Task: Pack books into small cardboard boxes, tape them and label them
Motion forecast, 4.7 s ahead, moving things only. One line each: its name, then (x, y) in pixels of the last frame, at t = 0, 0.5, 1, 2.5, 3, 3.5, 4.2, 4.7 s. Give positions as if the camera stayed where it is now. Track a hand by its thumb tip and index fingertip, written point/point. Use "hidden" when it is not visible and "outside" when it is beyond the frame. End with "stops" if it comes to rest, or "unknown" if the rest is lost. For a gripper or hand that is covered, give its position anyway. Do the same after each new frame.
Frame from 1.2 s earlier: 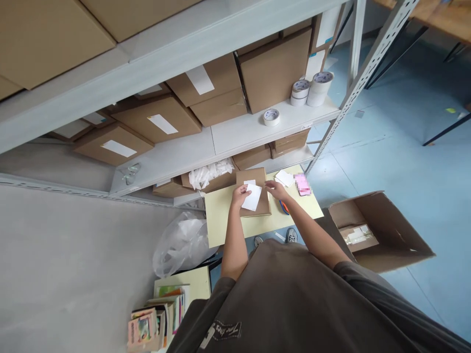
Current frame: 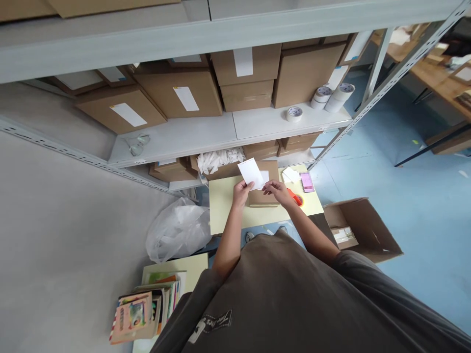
white adhesive label: (251, 174) (253, 173) (261, 179) (266, 178) (221, 180) (200, 190) (266, 179) (273, 189)
white label backing paper: hidden hidden hidden (281, 180) (244, 169) (223, 154) hidden hidden
left hand: (255, 182)/(254, 179) (258, 181)/(256, 179) (261, 180)/(255, 175) (259, 175)/(257, 178) (218, 180)/(220, 183) (200, 190)/(203, 191) (264, 189)/(259, 185) (269, 192)/(268, 195)
right hand: (265, 185)/(265, 188) (267, 184)/(268, 187) (269, 182)/(268, 185) (288, 179)/(289, 181) (245, 170)/(248, 169) (217, 156)/(219, 159) (269, 182)/(271, 188) (276, 193)/(279, 192)

